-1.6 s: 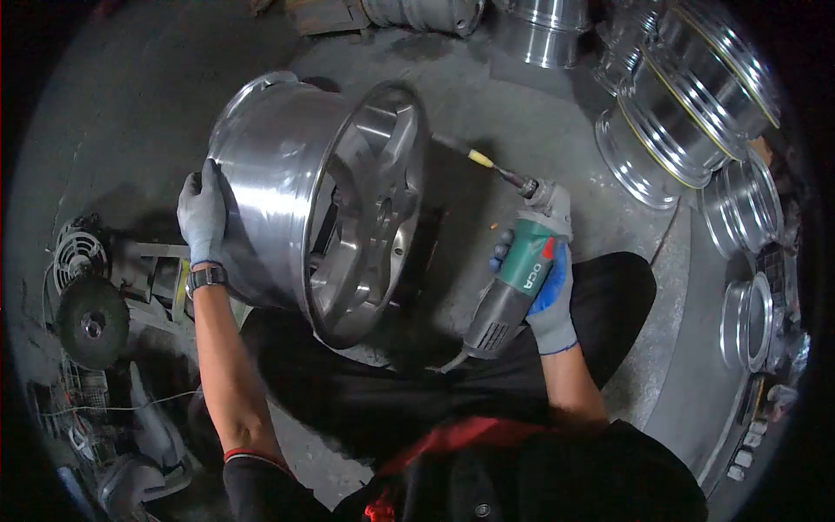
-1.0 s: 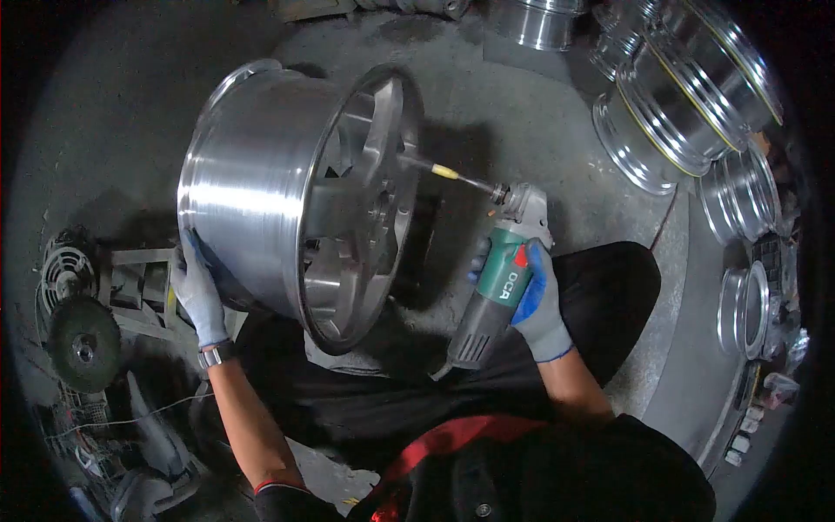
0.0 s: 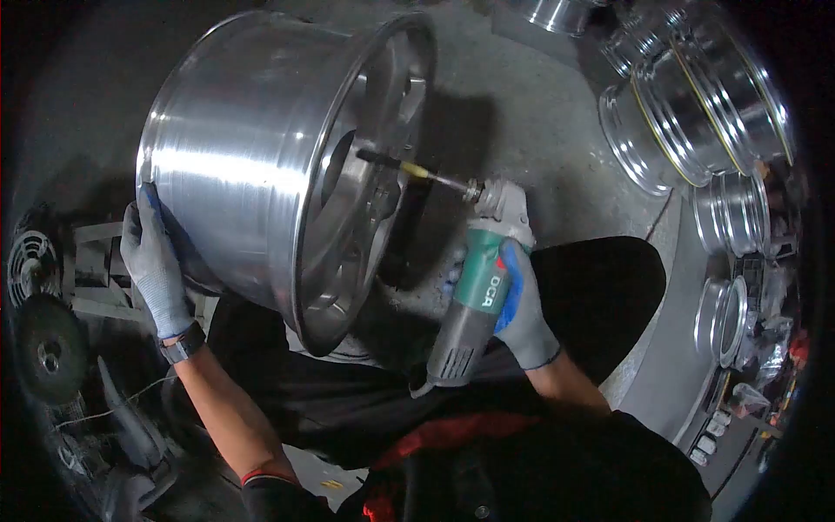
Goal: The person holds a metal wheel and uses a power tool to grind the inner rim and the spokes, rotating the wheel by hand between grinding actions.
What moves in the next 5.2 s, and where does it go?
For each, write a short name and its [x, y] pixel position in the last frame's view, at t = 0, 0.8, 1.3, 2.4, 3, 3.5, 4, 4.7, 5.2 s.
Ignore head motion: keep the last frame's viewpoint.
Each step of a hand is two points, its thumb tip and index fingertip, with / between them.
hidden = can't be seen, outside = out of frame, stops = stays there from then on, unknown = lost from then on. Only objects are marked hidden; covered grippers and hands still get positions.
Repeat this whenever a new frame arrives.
left hand: [142, 193]/[153, 193] [146, 207]/[146, 210] [129, 213]/[127, 205] [496, 250]/[482, 244] [494, 236]/[480, 239] [486, 232]/[479, 240] [487, 218]/[485, 223] [484, 236]/[477, 232] [481, 238]/[476, 237]
right hand: [513, 237]/[468, 231] [509, 232]/[459, 236] [510, 238]/[464, 242] [506, 261]/[491, 235] [508, 257]/[488, 233] [501, 256]/[487, 225] [485, 250]/[490, 214] [496, 257]/[485, 226] [493, 258]/[483, 229]

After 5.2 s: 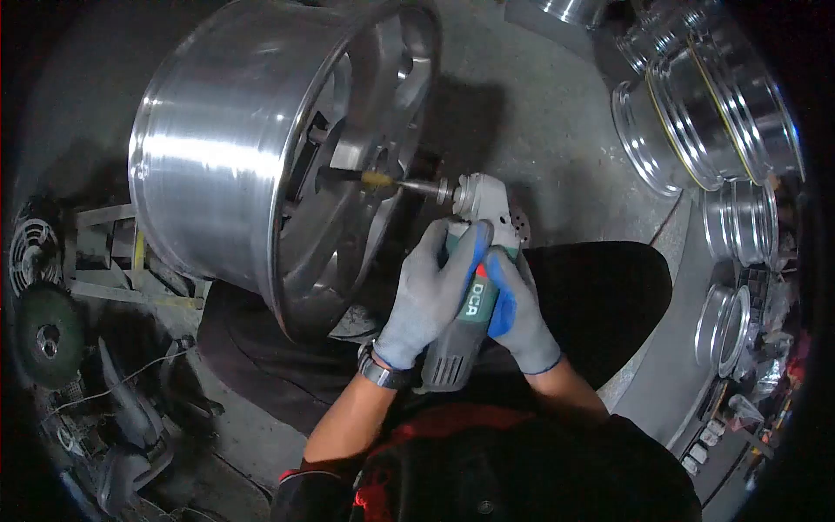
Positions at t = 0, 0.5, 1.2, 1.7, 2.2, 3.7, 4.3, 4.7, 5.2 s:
left hand: [476, 230]/[472, 229] [479, 219]/[472, 221] [479, 231]/[470, 231] [478, 220]/[467, 222] [489, 224]/[477, 228] [486, 238]/[470, 223] [486, 248]/[475, 226] [495, 230]/[479, 231] [493, 225]/[478, 226]
right hand: [488, 253]/[480, 220] [491, 244]/[485, 210] [491, 250]/[478, 222] [490, 244]/[478, 218] [495, 244]/[482, 220] [503, 243]/[479, 223] [503, 248]/[481, 231] [506, 243]/[487, 222] [508, 240]/[487, 217]

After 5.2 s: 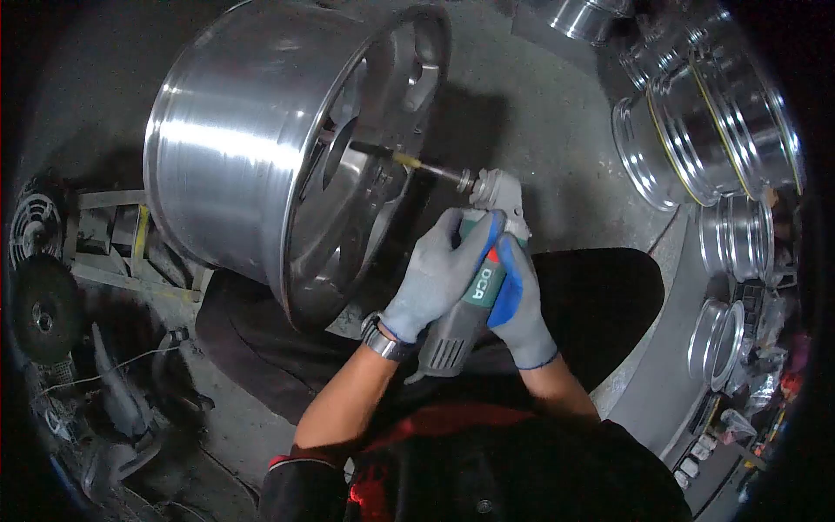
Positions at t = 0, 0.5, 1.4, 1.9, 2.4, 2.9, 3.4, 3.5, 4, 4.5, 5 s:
left hand: [494, 221]/[479, 223] [487, 236]/[474, 236] [486, 208]/[480, 216] [484, 215]/[475, 219] [479, 228]/[470, 231] [480, 224]/[475, 223] [481, 211]/[470, 205] [482, 211]/[472, 208] [486, 212]/[476, 212] [485, 224]/[470, 222] [485, 218]/[470, 224]
right hand: [508, 238]/[487, 216] [498, 248]/[481, 225] [495, 235]/[488, 210] [494, 237]/[488, 210] [495, 246]/[486, 220] [491, 243]/[484, 215] [489, 236]/[486, 205] [488, 238]/[487, 205] [494, 235]/[484, 209] [492, 245]/[484, 217] [493, 238]/[479, 218]

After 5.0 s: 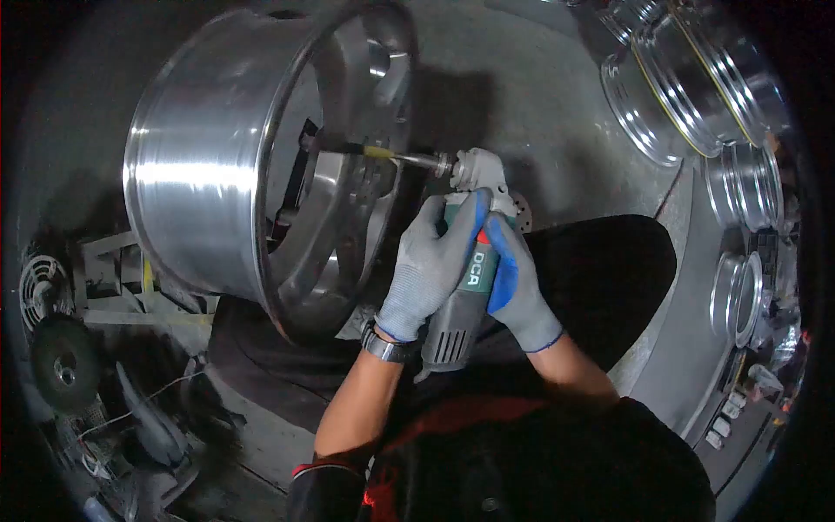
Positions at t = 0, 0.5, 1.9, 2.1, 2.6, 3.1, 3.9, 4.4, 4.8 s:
green and grey angle grinder: [470, 260] [469, 261] [471, 248] [470, 257] [475, 247] [476, 250] [486, 255] stops
left hand: [476, 202]/[464, 209] [469, 207]/[460, 212] [471, 189]/[437, 205] [466, 201]/[433, 209] [474, 194]/[438, 199] [472, 197]/[434, 204] [488, 200]/[454, 219] [489, 200]/[462, 213] [486, 204]/[466, 216]
right hand: [490, 221]/[472, 201] [496, 217]/[475, 200] [483, 192]/[463, 180] [480, 200]/[461, 189] [487, 192]/[465, 181] [485, 195]/[463, 185] [508, 203]/[481, 193] [508, 210]/[494, 192] [508, 214]/[500, 193]

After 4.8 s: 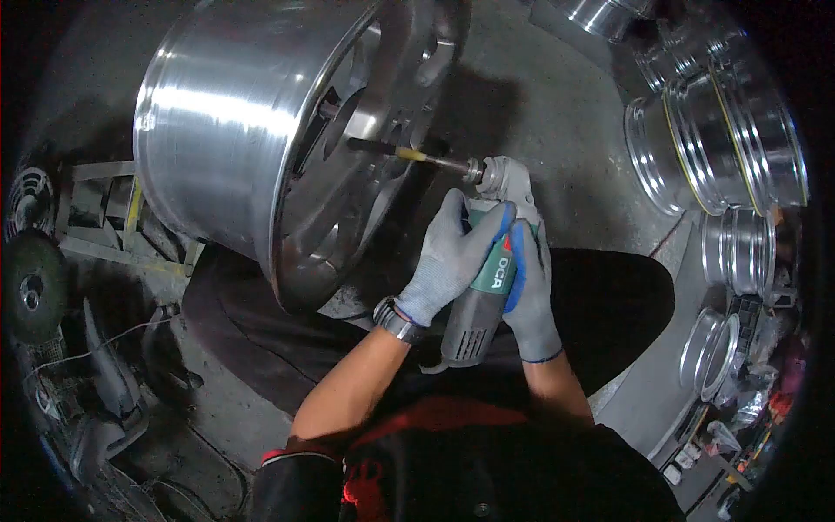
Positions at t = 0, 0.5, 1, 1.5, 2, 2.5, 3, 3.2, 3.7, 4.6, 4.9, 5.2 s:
left hand: [506, 205]/[479, 214] [510, 201]/[480, 208] [509, 197]/[471, 207] [505, 203]/[468, 212] [506, 205]/[475, 213] [506, 203]/[478, 212] [506, 197]/[485, 202] [508, 203]/[491, 207] [505, 209]/[491, 212] [501, 204]/[490, 205] [506, 204]/[495, 206] [506, 194]/[492, 198]
right hand: [521, 222]/[515, 200] [518, 221]/[508, 199] [521, 212]/[496, 195] [525, 214]/[495, 196] [518, 219]/[498, 202] [515, 222]/[507, 199] [524, 216]/[516, 194] [521, 223]/[521, 198] [516, 228]/[525, 194] [512, 226]/[525, 189] [513, 224]/[528, 187] [516, 214]/[533, 182]

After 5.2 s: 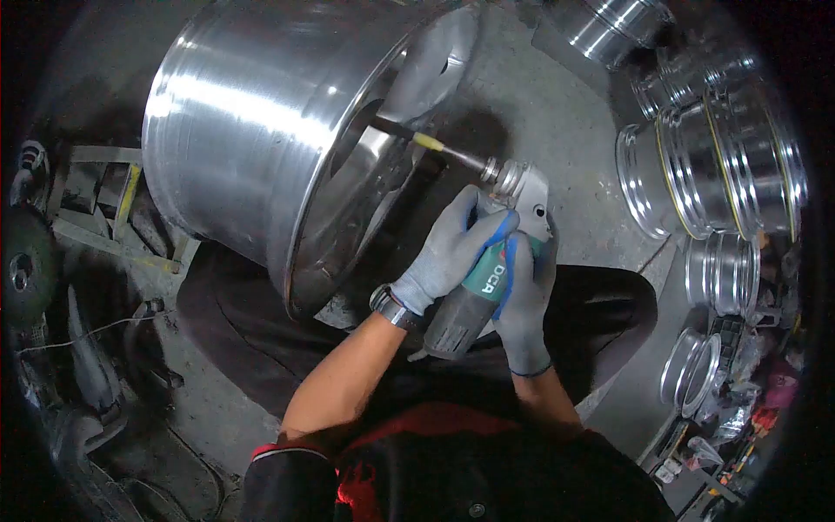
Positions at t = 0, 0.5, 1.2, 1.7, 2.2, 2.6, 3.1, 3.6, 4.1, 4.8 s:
left hand: [505, 215]/[490, 217] [501, 218]/[491, 221] [494, 211]/[492, 210] [495, 214]/[492, 207] [497, 217]/[487, 221] [497, 217]/[489, 221] [491, 209]/[494, 211] [495, 213]/[488, 212] [498, 214]/[491, 210] [487, 218]/[479, 221]
right hand: [513, 234]/[530, 205] [512, 238]/[526, 204] [507, 233]/[519, 199] [507, 231]/[525, 200] [503, 239]/[519, 206] [502, 242]/[515, 212] [493, 241]/[523, 208] [490, 238]/[517, 207] [487, 236]/[513, 203] [487, 245]/[507, 209]

